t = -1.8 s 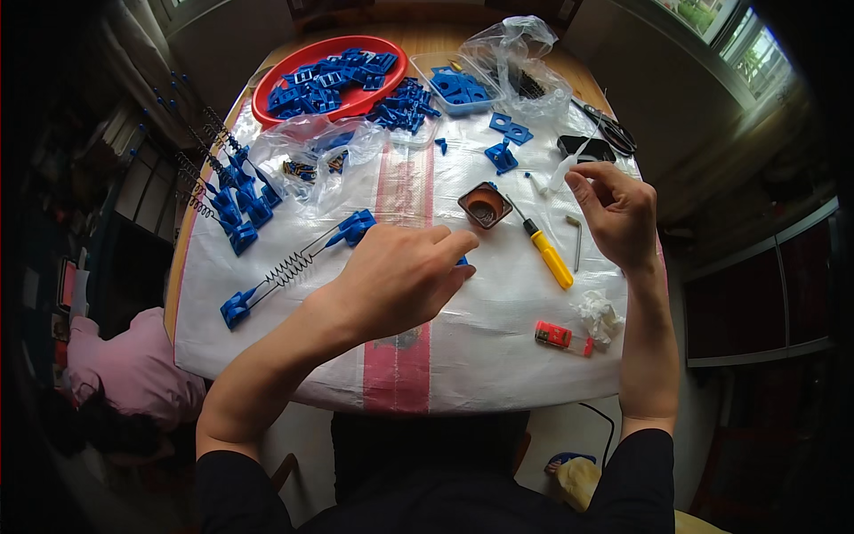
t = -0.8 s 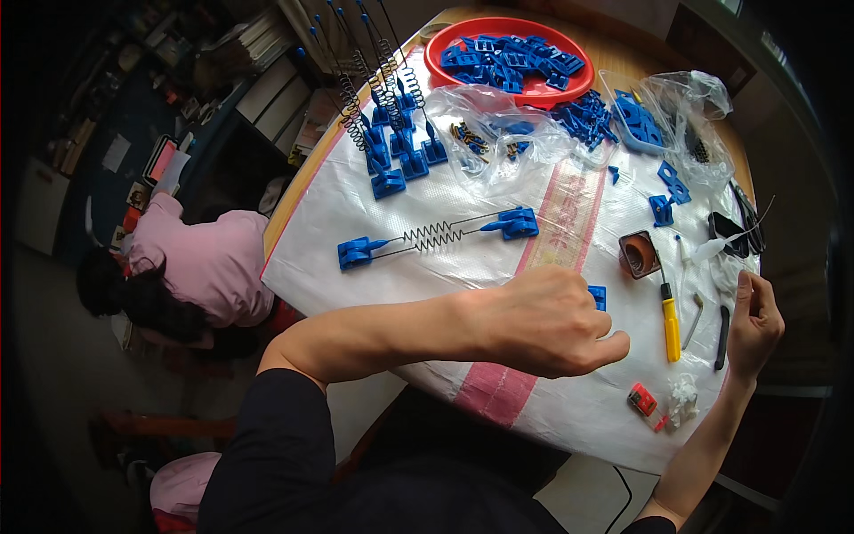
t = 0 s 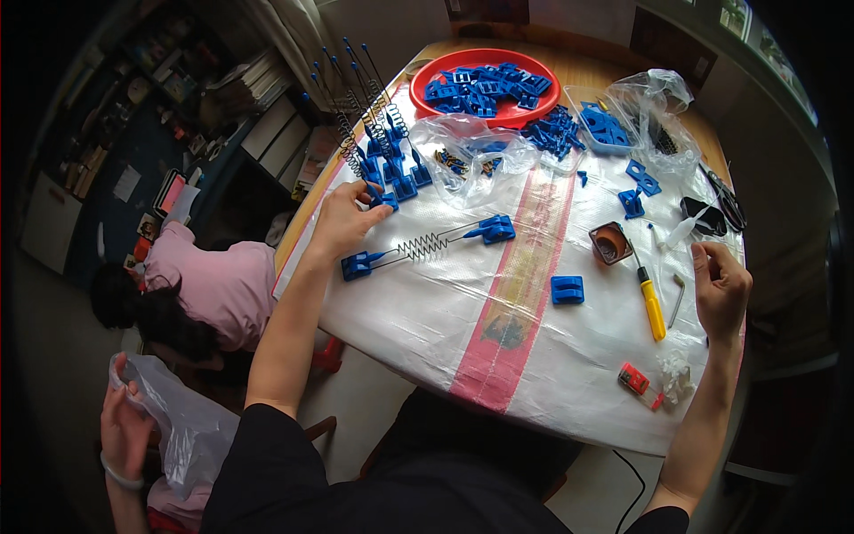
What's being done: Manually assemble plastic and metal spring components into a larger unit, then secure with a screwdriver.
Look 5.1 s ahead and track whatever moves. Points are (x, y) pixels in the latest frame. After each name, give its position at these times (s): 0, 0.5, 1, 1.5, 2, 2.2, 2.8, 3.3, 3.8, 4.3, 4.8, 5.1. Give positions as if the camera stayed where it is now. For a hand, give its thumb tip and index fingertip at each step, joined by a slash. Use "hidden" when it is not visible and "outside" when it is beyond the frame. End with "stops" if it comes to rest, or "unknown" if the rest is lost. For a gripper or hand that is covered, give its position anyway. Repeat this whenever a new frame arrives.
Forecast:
spring rod with blue clip base: (354, 160) (359, 152) (534, 201) (543, 214) (511, 273) (457, 280) (398, 270) (410, 265) stops
spring rod with blue clip base: (398, 123) (398, 123) (398, 123) (398, 123) (398, 123) (398, 123) (398, 123) (408, 121) (517, 187) (550, 289) (545, 225) (473, 268)
left hand: (388, 211)/(376, 195) (385, 195)/(381, 193) (453, 232)/(436, 193) (438, 260)/(465, 242) (448, 325)/(461, 306) (403, 307)/(415, 293) (356, 296)/(345, 273) (338, 282)/(330, 255) (422, 266)/(444, 239) (439, 281)/(457, 259) (427, 352)/(434, 320) (322, 280)/(321, 262)
right hand: (698, 247)/(700, 247) (659, 250)/(661, 247) (479, 209)/(476, 205) (497, 219)/(485, 232) (475, 287)/(469, 292) (473, 286)/(468, 297) (462, 248)/(479, 236) (399, 148)/(412, 152) (469, 224)/(465, 231) (511, 276)/(498, 271) (514, 265)/(513, 276) (517, 268)/(520, 267)

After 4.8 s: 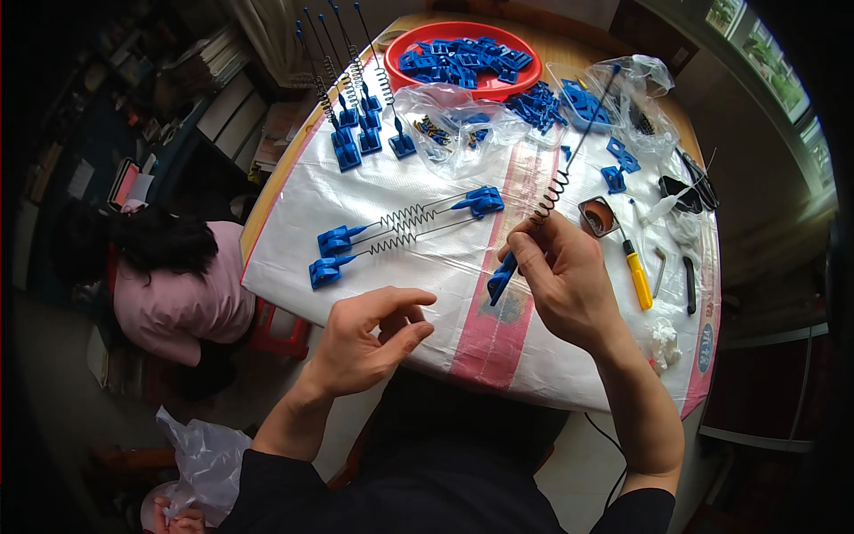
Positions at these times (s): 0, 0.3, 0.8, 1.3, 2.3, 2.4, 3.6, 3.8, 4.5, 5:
spring rod with blue clip base: (550, 198) (464, 242) (436, 244) stops
spring rod with blue clip base: (327, 105) (327, 105) (327, 105) (327, 105) (450, 148) (452, 149) (391, 201) stops
spring rod with blue clip base: (355, 96) (355, 96) (355, 96) (355, 96) (355, 96) (355, 96) (355, 96) (355, 96) (365, 90) (397, 113)
clear plastic bag of screws: (451, 128) (451, 128) (451, 128) (451, 128) (451, 128) (451, 128) (460, 119) (469, 112) stops
left hand: (422, 334)/(427, 299) (295, 264)/(292, 244) (342, 287)/(327, 244) (333, 141)/(328, 137) (431, 219)/(441, 204) (432, 220)/(442, 203) (344, 209)/(352, 201) (338, 143)/(334, 136) (408, 140)/(415, 131) (431, 162)/(448, 162)
right hand: (515, 238)/(511, 249) (508, 241)/(511, 240) (523, 230)/(523, 196) (498, 255)/(509, 230) (442, 256)/(446, 203) (441, 258)/(446, 203) (493, 139)/(504, 130) (488, 142)/(500, 119) (430, 171)/(424, 166) (464, 220)/(453, 175)

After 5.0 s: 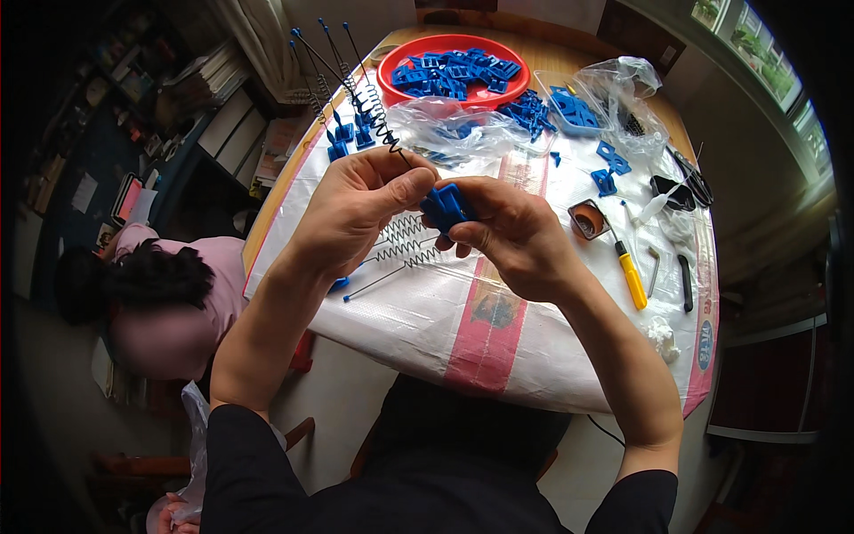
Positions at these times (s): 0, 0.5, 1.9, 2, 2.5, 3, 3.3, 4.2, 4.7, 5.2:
spring rod with blue clip base: (382, 129) (327, 149) (390, 200) stops
spring rod with blue clip base: (373, 104) (373, 104) (355, 103) (351, 104) (334, 142) (368, 250) (373, 258) (363, 182) (381, 188) (381, 188)
spring rod with blue clip base: (315, 109) (315, 109) (315, 109) (315, 109) (315, 109) (315, 109) (315, 109) (315, 109) (315, 109) (286, 111)
left hand: (416, 174)/(433, 173) (395, 209)/(410, 212) (378, 137)/(377, 137) (370, 137)/(369, 133) (386, 157)/(405, 152) (430, 268)/(444, 257) (421, 274)/(435, 270) (333, 195)/(345, 189) (312, 161)/(315, 154) (318, 132)/(323, 131)
right hand: (450, 228)/(439, 186) (418, 180)/(410, 153) (462, 162)/(459, 138) (463, 160)/(463, 136) (434, 189)/(443, 150) (476, 287)/(469, 250) (475, 305)/(456, 271) (496, 278)/(491, 248) (499, 277)/(492, 246) (463, 292)/(460, 262)

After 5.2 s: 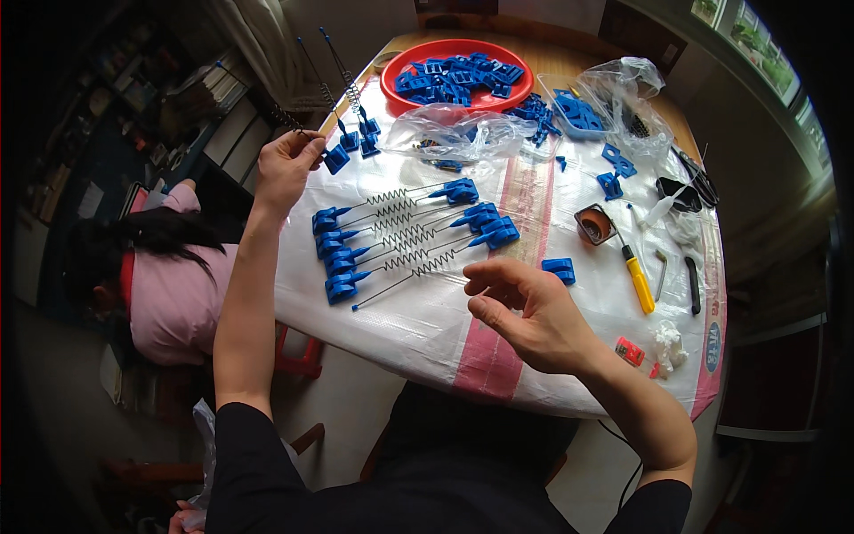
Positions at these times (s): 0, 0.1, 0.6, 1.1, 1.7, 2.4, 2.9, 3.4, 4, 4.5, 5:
spring rod with blue clip base: (288, 121) (283, 121) (362, 218) (369, 268) (405, 297) (484, 278) (414, 266) (424, 267) stops
spring rod with blue clip base: (354, 100) (354, 100) (354, 100) (354, 100) (354, 100) (354, 100) (354, 100) (354, 100) (422, 126) (563, 246) (525, 273)
left hand: (321, 141)/(327, 140) (336, 150)/(343, 146) (418, 231)/(435, 225) (415, 298)/(430, 285) (420, 363)/(425, 331) (429, 312)/(440, 291) (380, 280)/(380, 269) (358, 155)/(352, 139) (407, 170)/(399, 163) (465, 269)/(471, 238) (447, 336)/(459, 298)
right hand: (470, 301)/(467, 270) (455, 268)/(455, 238) (447, 250)/(433, 247) (447, 333)/(443, 306) (486, 307)/(483, 289) (427, 333)/(418, 309) (449, 352)/(445, 314) (460, 345)/(459, 302) (485, 249)/(489, 203) (523, 248)/(506, 239) (494, 277)/(477, 288)

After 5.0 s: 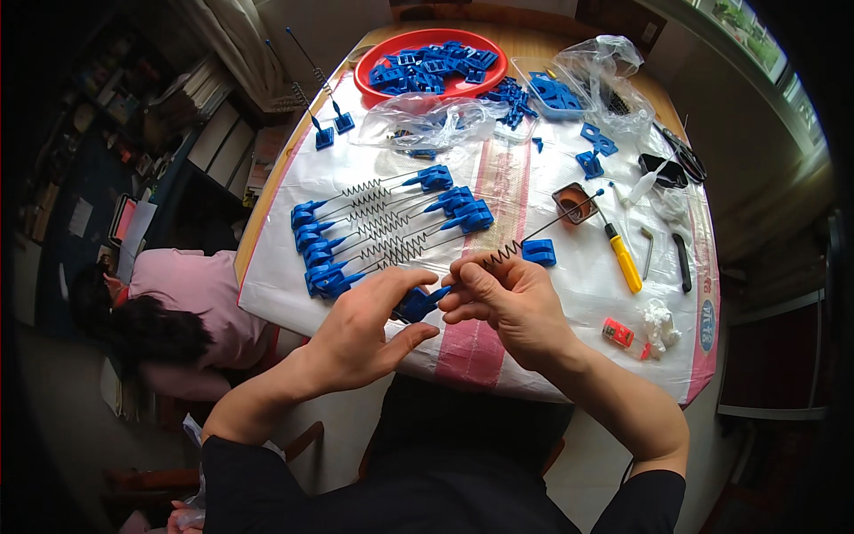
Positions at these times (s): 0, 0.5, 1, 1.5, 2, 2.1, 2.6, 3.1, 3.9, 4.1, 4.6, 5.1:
spring rod with blue clip base: (402, 255) (402, 255) (393, 270) (386, 252) stops
spring rod with blue clip base: (499, 255) (467, 224) (425, 286) (413, 257) stops
spring rod with blue clip base: (302, 96) (302, 96) (302, 96) (302, 96) (290, 97) (269, 93) (511, 226) (489, 276) (411, 274) stops
spring rod with blue clip base: (323, 81) (323, 81) (323, 81) (323, 81) (323, 81) (323, 81) (323, 81) (323, 81) (323, 81) (323, 81) (314, 64) (523, 248)
left hand: (426, 324)/(435, 284) (414, 337)/(410, 300) (341, 318)/(338, 290) (299, 203)/(290, 176) (313, 123)/(311, 120) (303, 121)/(303, 120) (419, 239)/(419, 218) (396, 341)/(403, 287) (353, 309)/(345, 258) (324, 161)/(311, 133) (333, 93)/(328, 99) (421, 246)/(412, 212)
right hand: (470, 261)/(454, 273) (453, 257)/(451, 233) (456, 285)/(432, 269) (436, 273)/(425, 251) (436, 345)/(428, 312) (443, 326)/(438, 291) (456, 233)/(452, 222) (451, 280)/(437, 299) (431, 308)/(423, 316) (430, 313)/(422, 315) (437, 331)/(428, 317) (460, 236)/(446, 235)

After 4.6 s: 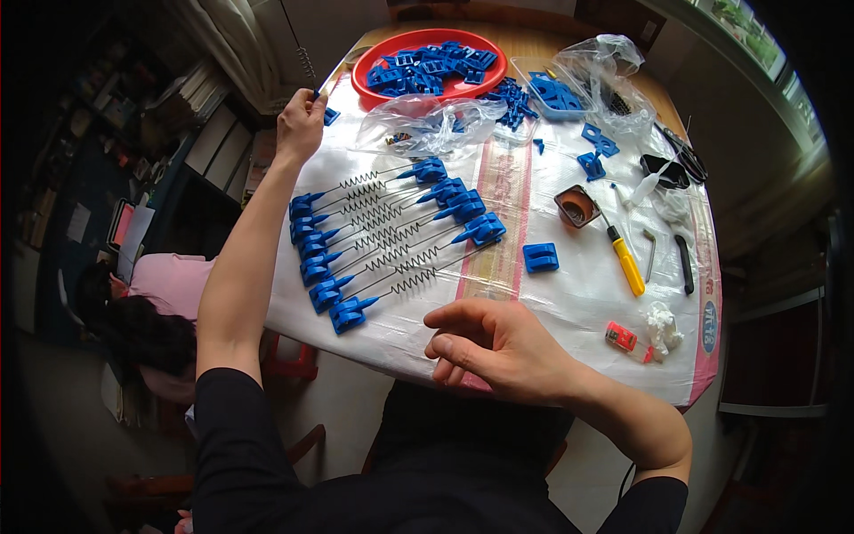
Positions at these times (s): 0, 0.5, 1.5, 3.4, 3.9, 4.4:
spring rod with blue clip base: (307, 67) (523, 256) (444, 259) hidden hidden hidden
left hand: (327, 97)/(322, 103) (419, 253)/(409, 218) (413, 349)/(418, 310) (379, 199)/(356, 184) (379, 213)/(364, 215) (382, 225)/(376, 229)
right hand: (437, 340)/(427, 324) (459, 243)/(444, 241) (422, 291)/(422, 311) (400, 291)/(397, 308) (404, 258)/(390, 269) (388, 245)/(377, 247)

